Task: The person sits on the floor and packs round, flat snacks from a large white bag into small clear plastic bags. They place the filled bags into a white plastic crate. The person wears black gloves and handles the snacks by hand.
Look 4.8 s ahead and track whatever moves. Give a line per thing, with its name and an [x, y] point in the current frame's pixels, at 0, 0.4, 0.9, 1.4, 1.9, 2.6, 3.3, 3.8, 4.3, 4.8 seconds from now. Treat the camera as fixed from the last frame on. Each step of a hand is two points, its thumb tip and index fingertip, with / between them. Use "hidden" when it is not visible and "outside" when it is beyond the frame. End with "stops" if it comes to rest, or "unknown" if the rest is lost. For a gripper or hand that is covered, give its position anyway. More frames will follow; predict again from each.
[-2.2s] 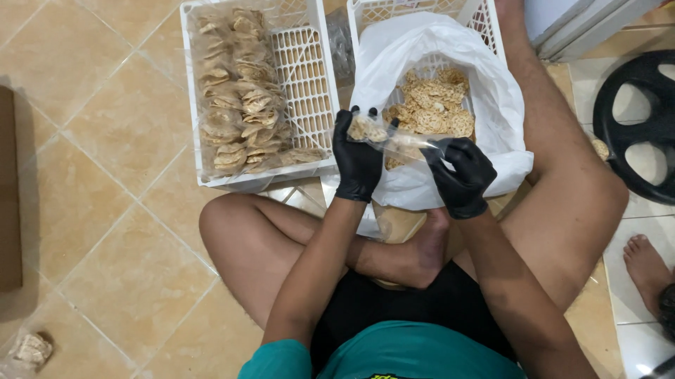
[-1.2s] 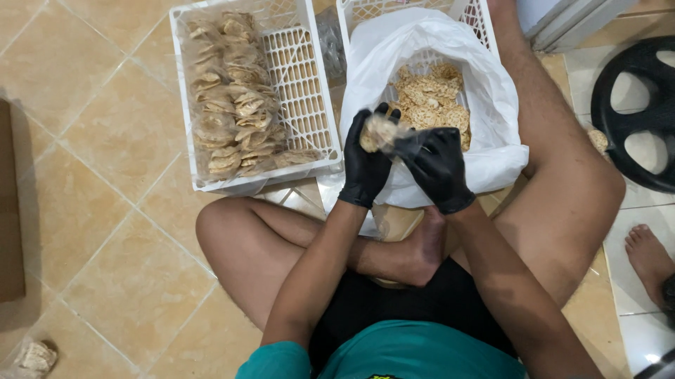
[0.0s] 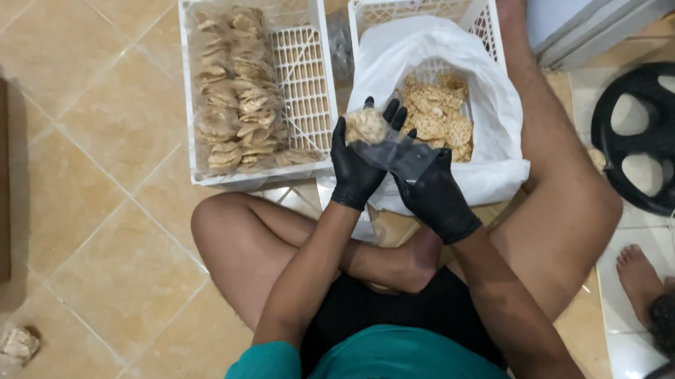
small clear plastic snack bag: [384, 141] [377, 141] [353, 133] [356, 130] [344, 127] [335, 124] [346, 125] [346, 117] [372, 129] [369, 131]
round flat snack: hidden hidden hidden hidden hidden hidden [417, 131] [418, 131] [376, 141] [364, 137]
left hand: [342, 105]/[378, 98] [329, 112]/[352, 103] [309, 107]/[325, 99] [310, 106]/[333, 101] [296, 106]/[320, 96] [292, 108]/[317, 99] [285, 111]/[318, 98] [292, 104]/[324, 105] [319, 110]/[344, 116] [324, 110]/[357, 108]
right hand: [388, 168]/[394, 157] [391, 179]/[387, 170] [456, 148]/[453, 141] [430, 143]/[452, 114] [379, 175]/[378, 128] [430, 123]/[431, 117] [425, 127]/[426, 118] [429, 127]/[443, 126] [395, 139]/[399, 139] [388, 168]/[385, 150]

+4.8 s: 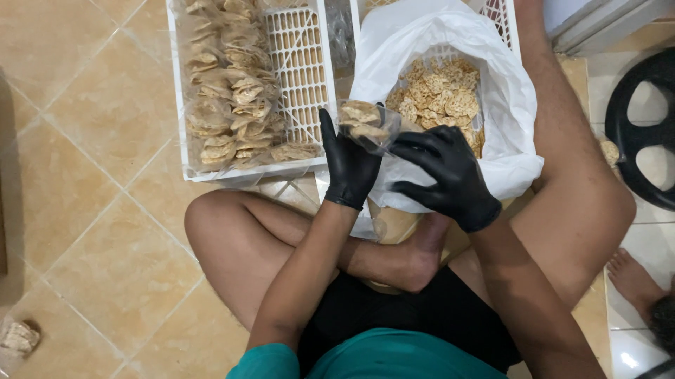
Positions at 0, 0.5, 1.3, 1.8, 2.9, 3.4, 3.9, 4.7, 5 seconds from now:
small clear plastic snack bag: [374, 127] [373, 117] [344, 131] [337, 125] [336, 127] [338, 123] [344, 113] [370, 131] [366, 134]
round flat snack: hidden hidden hidden hidden [445, 110] [439, 120] [434, 109] [373, 142] [365, 143]
left hand: [326, 103]/[361, 101] [330, 98]/[362, 103] [312, 92]/[347, 87] [310, 92]/[343, 81] [312, 99]/[338, 92] [307, 102]/[332, 94] [303, 99]/[326, 91] [327, 104]/[339, 87] [311, 89]/[339, 74]
right hand: [394, 170]/[392, 151] [403, 163]/[387, 155] [412, 151]/[421, 144] [416, 156]/[415, 150] [447, 109]/[457, 98] [449, 114]/[451, 108] [448, 108]/[464, 107] [405, 156]/[400, 151] [423, 147]/[423, 150]

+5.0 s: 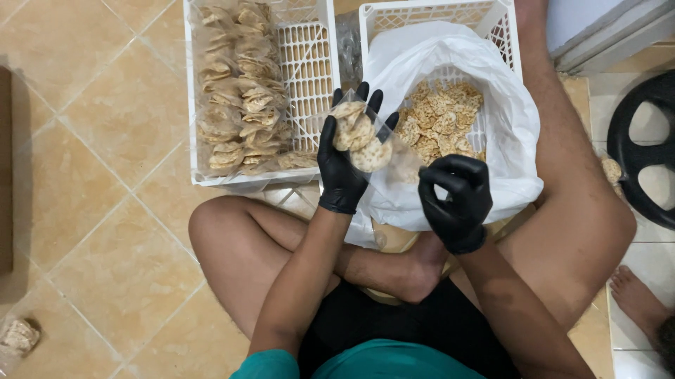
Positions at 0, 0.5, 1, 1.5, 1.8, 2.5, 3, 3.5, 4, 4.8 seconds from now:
small clear plastic snack bag: [372, 147] [371, 143] [364, 138] [355, 134] [353, 130] [353, 137] [363, 130] [364, 135] [370, 128] [377, 124]
round flat snack: [371, 156] [369, 153] [361, 149] [355, 143] [354, 141] [357, 147] [366, 140] [367, 143] [370, 135] [382, 134]
round flat snack: hidden hidden hidden hidden hidden hidden [454, 96] [436, 114] [441, 109] [407, 116]
left hand: [321, 103]/[349, 90] [325, 97]/[356, 89] [317, 93]/[345, 85] [315, 96]/[339, 83] [310, 92]/[336, 81] [314, 96]/[340, 86] [322, 86]/[347, 77] [323, 94]/[349, 85] [321, 96]/[339, 84] [329, 101]/[342, 85]
right hand: [427, 162]/[428, 165] [474, 130]/[460, 123] [449, 169]/[462, 145] [456, 108]/[463, 105] [450, 93]/[466, 71] [440, 102]/[444, 88] [445, 100]/[447, 93] [426, 115]/[431, 108] [438, 109]/[444, 103] [411, 126]/[417, 118]

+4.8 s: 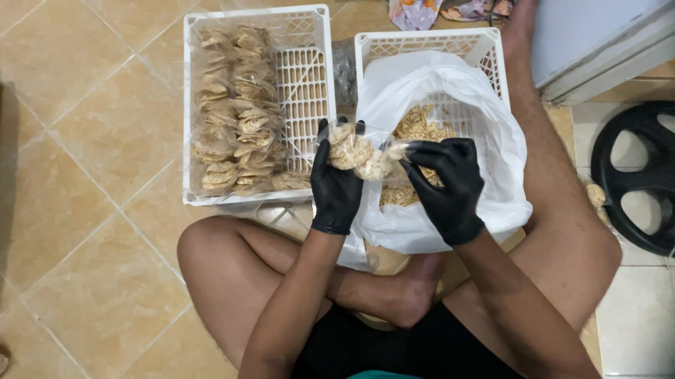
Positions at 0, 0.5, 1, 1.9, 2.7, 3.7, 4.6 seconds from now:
small clear plastic snack bag: [367, 157] [374, 153] [375, 145] [360, 159] [357, 145] [357, 144] [347, 149]
round flat snack: hidden hidden hidden hidden hidden [438, 141] [390, 165]
left hand: [321, 133]/[334, 118] [329, 135]/[346, 124] [330, 139]/[339, 125] [326, 130]/[345, 124] [351, 116]/[349, 100] [307, 121]/[320, 116] [274, 125]/[313, 103]
right hand: [400, 161]/[405, 155] [391, 183]/[398, 148] [405, 168]/[404, 158] [383, 191]/[379, 189] [451, 150]/[434, 124] [447, 134]/[453, 127] [405, 169]/[408, 162]

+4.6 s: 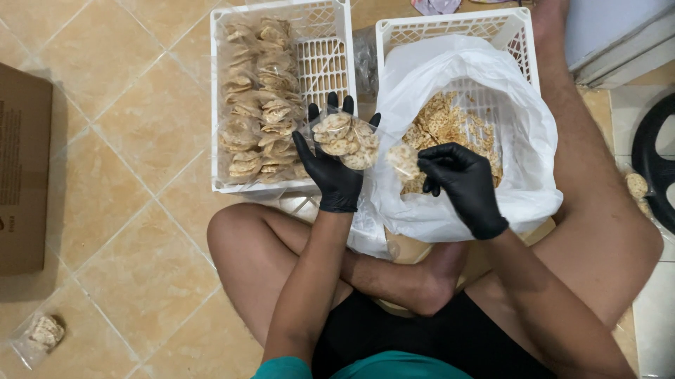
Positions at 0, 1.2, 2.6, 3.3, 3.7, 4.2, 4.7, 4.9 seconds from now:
small clear plastic snack bag: [359, 144] [392, 145] [401, 139] [393, 145] [380, 141] [377, 140] [380, 135] [380, 134]
left hand: [286, 122]/[325, 98] [354, 111]/[376, 106] [353, 125]/[377, 115] [348, 124]/[370, 115] [339, 124]/[362, 114] [338, 121]/[360, 113] stops
right hand: [420, 163]/[423, 156] [421, 168]/[413, 161] [428, 165]/[417, 157] [479, 115]/[472, 110] [446, 147]/[450, 133] [446, 124]/[448, 123] [438, 134]/[449, 126] [458, 141]/[466, 133]

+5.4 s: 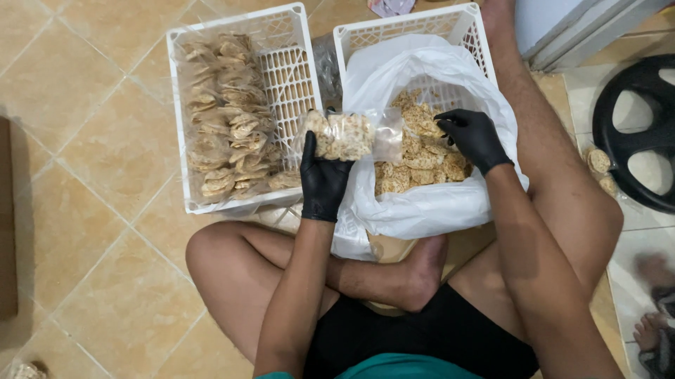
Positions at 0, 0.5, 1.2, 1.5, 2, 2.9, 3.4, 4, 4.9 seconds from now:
small clear plastic snack bag: [351, 136] [348, 133] [369, 142] [367, 139] [381, 130] [379, 137] [378, 139] [386, 141] [387, 152]
round flat snack: [427, 124] [417, 138] [390, 137] hidden hidden hidden hidden hidden hidden
left hand: [311, 128]/[324, 121] [329, 132]/[330, 124] [360, 142]/[354, 127] [318, 133]/[345, 117] [353, 143]/[355, 118] [360, 149]/[361, 123] [363, 152]/[359, 126] [359, 146]/[359, 126] [372, 157]/[375, 126]
right hand: [437, 125]/[436, 120] [429, 134]/[428, 122] [408, 130]/[408, 126] [387, 145]/[394, 122] [418, 125]/[414, 120] [409, 141]/[403, 137] [408, 140]/[405, 132] [419, 128]/[417, 126] [418, 143]/[415, 136]

